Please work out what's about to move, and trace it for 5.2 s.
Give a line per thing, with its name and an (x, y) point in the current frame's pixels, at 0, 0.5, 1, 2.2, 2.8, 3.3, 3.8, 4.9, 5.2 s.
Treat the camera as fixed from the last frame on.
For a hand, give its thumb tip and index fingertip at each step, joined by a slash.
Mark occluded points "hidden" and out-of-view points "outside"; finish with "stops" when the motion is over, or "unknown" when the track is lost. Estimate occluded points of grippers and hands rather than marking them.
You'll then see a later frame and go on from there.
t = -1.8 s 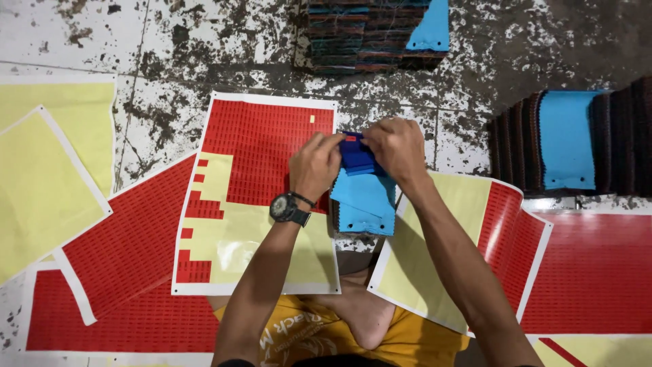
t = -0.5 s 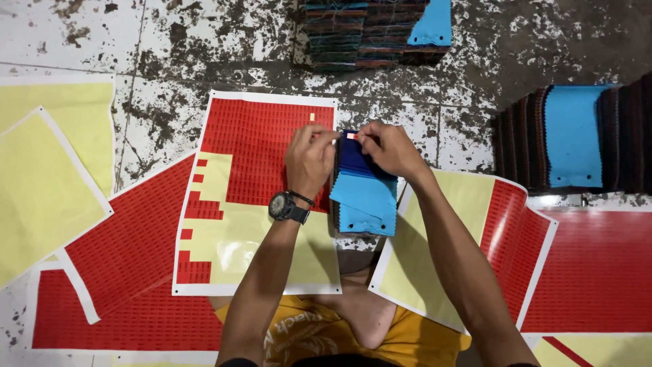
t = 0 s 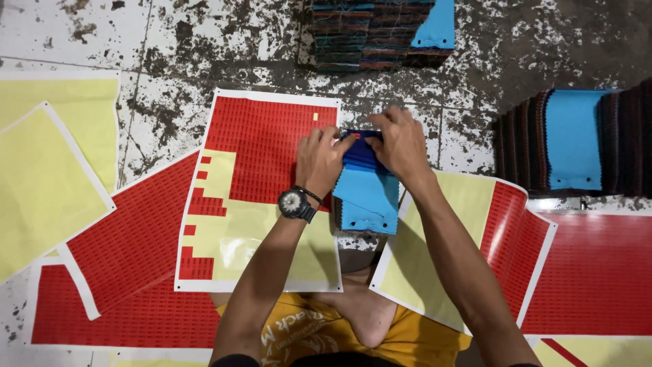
small red sticker: hidden hidden (347, 173) (355, 139) hidden hidden hidden hidden hidden
left hand: (337, 140)/(351, 138) (324, 130)/(334, 123) (347, 122)/(357, 119) (334, 142)/(349, 135) (350, 163)/(359, 151) (332, 169)/(351, 146) (351, 161)/(354, 143) (334, 156)/(335, 148) (336, 157)/(332, 149)
right hand: (373, 140)/(371, 120) (371, 154)/(375, 159) (356, 177)/(353, 175) (377, 138)/(378, 141) (370, 185)/(362, 148) (380, 184)/(360, 146) (373, 151)/(367, 138) (351, 222)/(349, 209) (346, 215)/(344, 212)

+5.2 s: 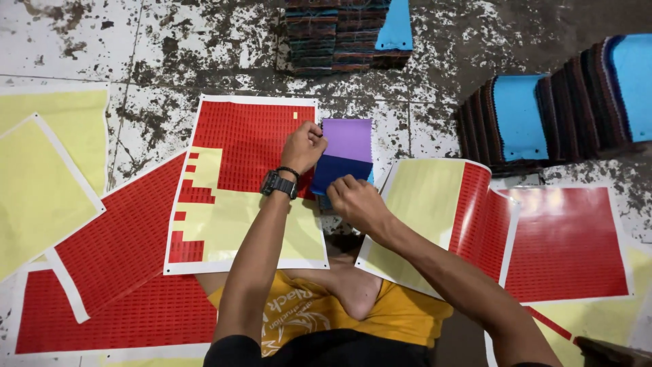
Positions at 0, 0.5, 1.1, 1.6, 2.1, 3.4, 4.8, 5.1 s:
fabric swatch book: (344, 165) (348, 168) (378, 160) stops
curled half-used red sticker sheet: (440, 226) (440, 226) (464, 213) (469, 220) (468, 221) (471, 221) (468, 220) (464, 220)
left hand: (324, 142)/(320, 136) (322, 142)/(316, 138) (444, 254)/(467, 228) (452, 261)/(464, 247) (462, 256)/(459, 254) (466, 252)/(458, 225) (463, 243)/(456, 224) (463, 242)/(458, 222)
right hand: (338, 191)/(335, 189) (341, 228)/(346, 214) (475, 257)/(480, 250) (467, 255)/(475, 258) (460, 256)/(477, 253) (463, 255)/(463, 254) (463, 246)/(477, 246) (468, 248)/(473, 248)

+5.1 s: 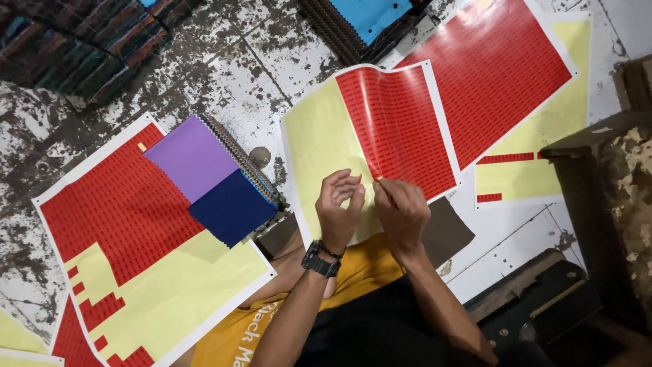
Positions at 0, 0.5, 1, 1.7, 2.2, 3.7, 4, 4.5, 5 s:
curled half-used red sticker sheet: (365, 152) (369, 152) (370, 158) (376, 164) stops
small red sticker: hidden hidden hidden hidden (326, 160) (315, 160) (313, 160) (280, 162) (139, 215)
small red sticker: hidden (350, 159) (351, 163) (339, 162) (333, 161) (325, 163) (324, 163) (293, 162) (143, 220)
small red sticker: (360, 178) (356, 183) (358, 177) (350, 179) (344, 175) (336, 175) (335, 176) (308, 173) (152, 226)
small red sticker: hidden hidden hidden (361, 189) (350, 184) (342, 183) (340, 183) (317, 180) (158, 233)
small red sticker: hidden hidden hidden hidden hidden (330, 217) (327, 219) (300, 220) (168, 283)
small red sticker: hidden hidden hidden hidden hidden (335, 228) (332, 229) (309, 230) (177, 293)
left hand: (364, 188)/(349, 170) (364, 182)/(344, 158) (374, 194)/(352, 168) (359, 185)/(339, 166) (327, 177)/(324, 163) (316, 176)/(314, 162) (314, 177)/(312, 163) (280, 179)/(280, 165) (124, 238)/(151, 227)
right hand: (377, 184)/(382, 181) (370, 177)/(385, 167) (374, 197)/(381, 192) (379, 183)/(385, 182) (383, 178)/(388, 175) (378, 173)/(392, 166) (375, 170)/(382, 172) (313, 244)/(316, 236) (190, 211)/(187, 202)

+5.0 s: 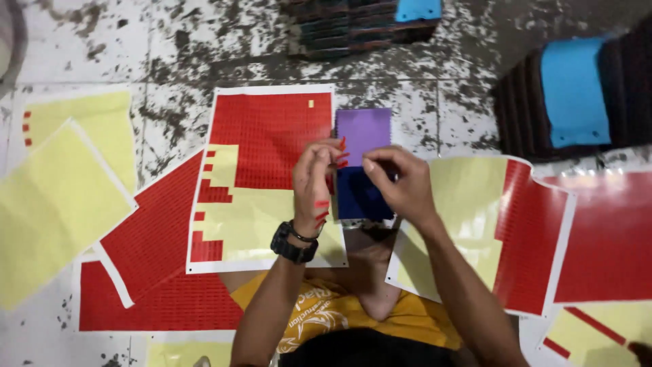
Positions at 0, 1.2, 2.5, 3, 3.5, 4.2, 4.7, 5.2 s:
small red sticker: (342, 143) (339, 115) hidden hidden hidden hidden hidden hidden
small red sticker: (341, 148) hidden (331, 126) (337, 128) (341, 118) (340, 120) hidden hidden
small red sticker: (343, 156) hidden hidden hidden hidden hidden (333, 130) (340, 121)
small red sticker: (321, 204) hidden hidden (321, 161) hidden hidden (316, 158) hidden
small red sticker: (322, 215) hidden hidden hidden hidden hidden (313, 168) hidden
small red sticker: (321, 223) hidden hidden hidden hidden hidden (308, 176) hidden
left hand: (323, 151)/(338, 157) (328, 130)/(333, 127) (321, 136)/(325, 107) (326, 135)/(330, 107) (318, 131)/(330, 119) (311, 131)/(322, 113) (322, 133)/(331, 109) (317, 132)/(328, 119)
right hand: (365, 164)/(368, 157) (350, 120)/(348, 121) (343, 135)/(341, 127) (347, 133)/(345, 131) (351, 123)/(350, 124) (353, 112)/(358, 120) (343, 134)/(340, 131) (350, 126)/(348, 128)

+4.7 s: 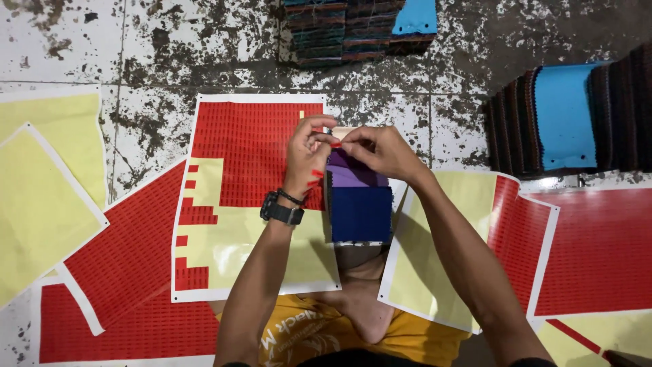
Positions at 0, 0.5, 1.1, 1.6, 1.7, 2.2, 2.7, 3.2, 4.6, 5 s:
small red sticker: (336, 145) (342, 133) (343, 131) hidden hidden hidden hidden hidden hidden hidden
small red sticker: hidden hidden hidden (321, 141) (327, 142) (342, 133) (344, 131) hidden hidden hidden
small red sticker: (317, 173) hidden hidden (307, 169) (310, 169) (325, 172) (321, 170) (318, 168) (343, 138) (339, 134)
left hand: (323, 146)/(335, 122) (317, 144)/(330, 131) (325, 140)/(338, 134) (311, 137)/(317, 120) (313, 139)/(321, 119) (321, 140)/(333, 124) (324, 141)/(340, 133) (317, 142)/(327, 127) (315, 137)/(320, 127) (325, 138)/(338, 134)
right hand: (347, 149)/(344, 146) (353, 140)/(351, 141) (355, 134)/(353, 125) (352, 161)/(355, 157) (350, 152)/(348, 146) (352, 139)/(349, 138) (353, 142)/(353, 136) (359, 134)/(362, 142) (351, 144)/(348, 147) (350, 144)/(348, 142)

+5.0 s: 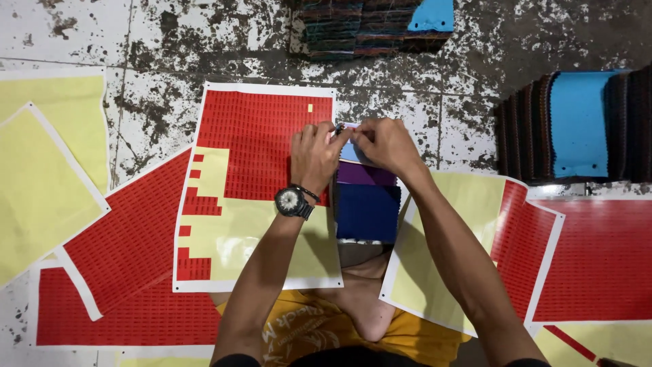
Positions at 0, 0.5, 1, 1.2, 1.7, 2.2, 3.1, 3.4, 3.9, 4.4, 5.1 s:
small red sticker: hidden hidden (324, 172) (323, 171) (341, 159) (352, 135) (354, 132) hidden hidden hidden hidden
small red sticker: hidden hidden hidden hidden hidden hidden hidden hidden (341, 166) (354, 133) (351, 130)
left hand: (333, 133)/(347, 129) (320, 135)/(333, 122) (325, 132)/(334, 123) (326, 131)/(334, 121) (338, 109)/(343, 103) (319, 122)/(327, 115) (330, 131)/(347, 130) (320, 122)/(328, 110) (331, 106)/(338, 100) (326, 131)/(336, 129) (332, 131)/(347, 131)
right hand: (358, 141)/(357, 138) (364, 129)/(370, 135) (367, 127)/(371, 135) (365, 130)/(370, 139) (352, 161)/(348, 161) (361, 141)/(356, 138) (368, 132)/(367, 131) (366, 156)/(370, 153) (350, 168)/(347, 164) (362, 143)/(358, 140) (371, 135)/(367, 127)

